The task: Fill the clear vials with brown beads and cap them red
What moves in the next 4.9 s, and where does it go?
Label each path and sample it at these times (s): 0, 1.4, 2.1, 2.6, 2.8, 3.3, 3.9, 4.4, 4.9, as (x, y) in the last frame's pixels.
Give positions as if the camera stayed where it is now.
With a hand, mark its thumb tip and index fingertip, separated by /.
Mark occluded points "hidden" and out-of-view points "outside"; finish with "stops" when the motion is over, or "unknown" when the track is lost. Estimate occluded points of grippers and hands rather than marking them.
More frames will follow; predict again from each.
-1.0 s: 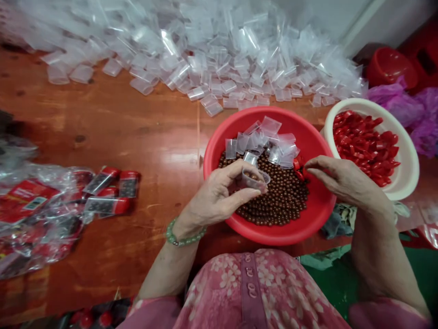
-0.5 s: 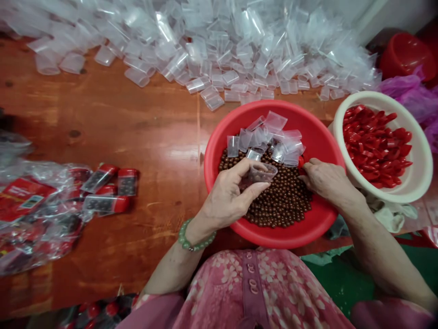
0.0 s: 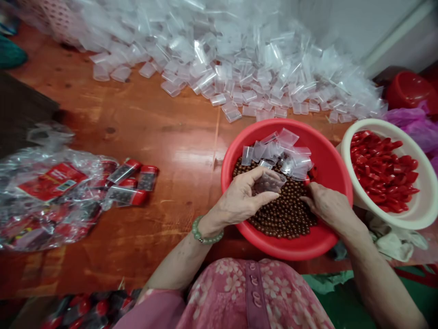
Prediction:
red flip-top cap: hidden (283, 190) (284, 184) (289, 178) (290, 179) (301, 172) (277, 174) (275, 179) (275, 180)
left hand: (283, 195)/(281, 183) (281, 194)/(272, 185) (278, 189)/(275, 178) (277, 188)/(275, 182) (279, 190)/(274, 185) (279, 191)/(279, 186) (281, 194)/(278, 193) stops
right hand: (305, 196)/(311, 195) (283, 197)/(278, 186) (288, 188)/(282, 179) (290, 183)/(292, 174) (290, 187)/(289, 174) (296, 181)/(300, 167) (279, 181)/(281, 161) (278, 188)/(265, 164) (278, 187)/(263, 164)

